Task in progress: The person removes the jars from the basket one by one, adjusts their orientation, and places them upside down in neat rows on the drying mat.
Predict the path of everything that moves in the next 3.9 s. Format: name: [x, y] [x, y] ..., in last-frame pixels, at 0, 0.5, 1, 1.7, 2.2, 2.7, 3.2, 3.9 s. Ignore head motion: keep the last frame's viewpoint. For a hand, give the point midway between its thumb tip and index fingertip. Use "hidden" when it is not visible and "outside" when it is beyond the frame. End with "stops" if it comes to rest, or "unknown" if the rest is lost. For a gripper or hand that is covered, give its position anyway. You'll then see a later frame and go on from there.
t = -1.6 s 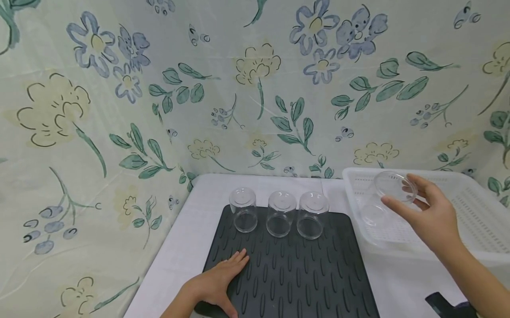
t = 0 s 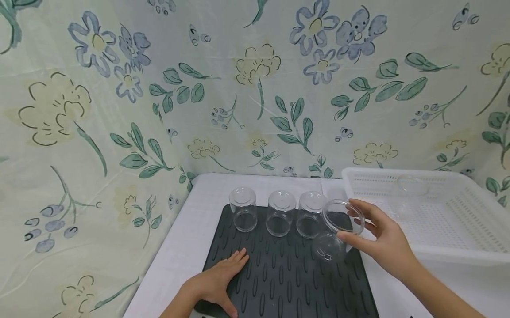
clear plastic jar: [337, 231] [322, 238] [307, 246] [302, 252] [300, 256] [299, 258] [298, 261] [297, 254]
right hand: [349, 218] [334, 226] [319, 233] [311, 238] [309, 244] [306, 245] [305, 247] [299, 267]

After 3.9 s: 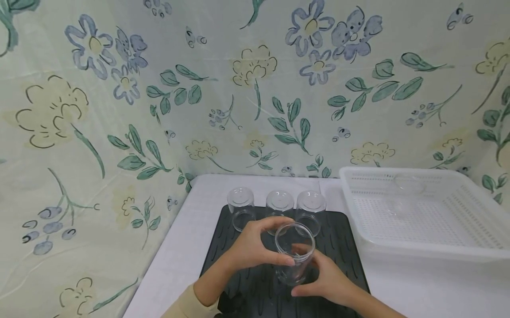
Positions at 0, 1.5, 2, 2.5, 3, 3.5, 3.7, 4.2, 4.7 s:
clear plastic jar: [294, 254] [302, 251] [305, 250] [303, 252] [299, 253] [296, 255] [294, 255] [288, 251] [279, 251]
left hand: [297, 241] [279, 247] [286, 259] [291, 268] [294, 272] [294, 271] [290, 271] [260, 273] unknown
right hand: [297, 266] [329, 253] [335, 241] [325, 237] [314, 240] [309, 241] [306, 242] [298, 239] [287, 238]

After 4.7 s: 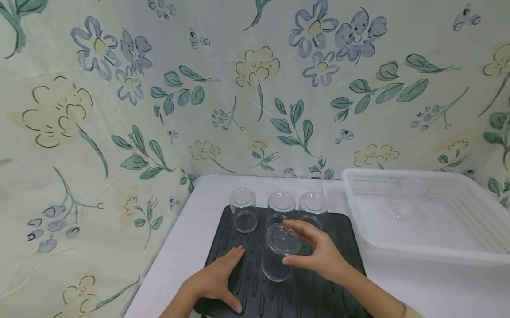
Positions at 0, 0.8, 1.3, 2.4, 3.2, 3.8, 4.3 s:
right hand: [288, 240] [286, 237] [283, 235] [307, 231] [366, 222] [403, 212] [423, 202]

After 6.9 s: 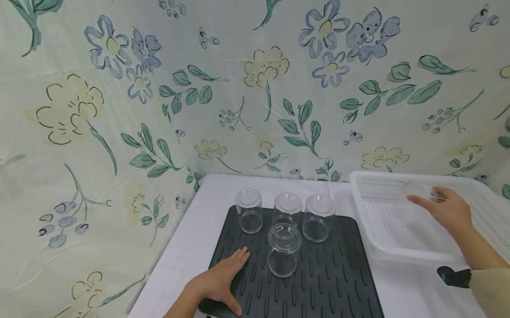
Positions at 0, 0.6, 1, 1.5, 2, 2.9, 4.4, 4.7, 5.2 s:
clear plastic jar: [416, 203] [414, 208] [412, 213] [413, 213] [413, 212] [395, 219] [353, 248] [348, 252] [343, 253]
right hand: [434, 193] [435, 197] [436, 200] [437, 198] [436, 196] [413, 206] [369, 234] [363, 237] [357, 238]

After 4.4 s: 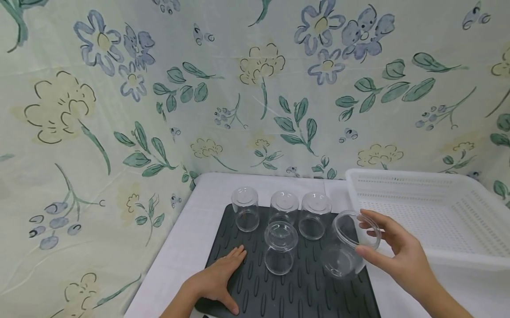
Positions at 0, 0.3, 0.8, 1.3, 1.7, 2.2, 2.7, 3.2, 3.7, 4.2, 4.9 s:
clear plastic jar: [349, 245] [344, 249] [340, 250] [333, 256] [329, 259] [326, 261] [324, 262] [324, 259] [325, 257] [327, 254] [340, 251]
right hand: [365, 231] [359, 234] [353, 235] [346, 240] [340, 243] [338, 246] [338, 248] [336, 259] [318, 273] [340, 269] [372, 255]

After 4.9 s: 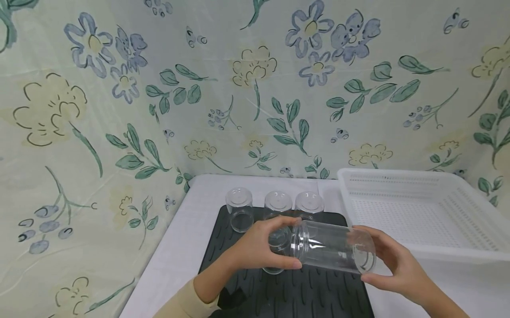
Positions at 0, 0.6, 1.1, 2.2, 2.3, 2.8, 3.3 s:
clear plastic jar: [332, 247] [338, 242] [342, 242] [338, 240] [336, 240] [323, 246] [318, 247]
left hand: [305, 241] [313, 252] [323, 262] [299, 239] [290, 236] [254, 243] [238, 263]
right hand: [363, 251] [373, 233] [360, 225] [350, 225] [347, 225] [331, 233] [325, 235]

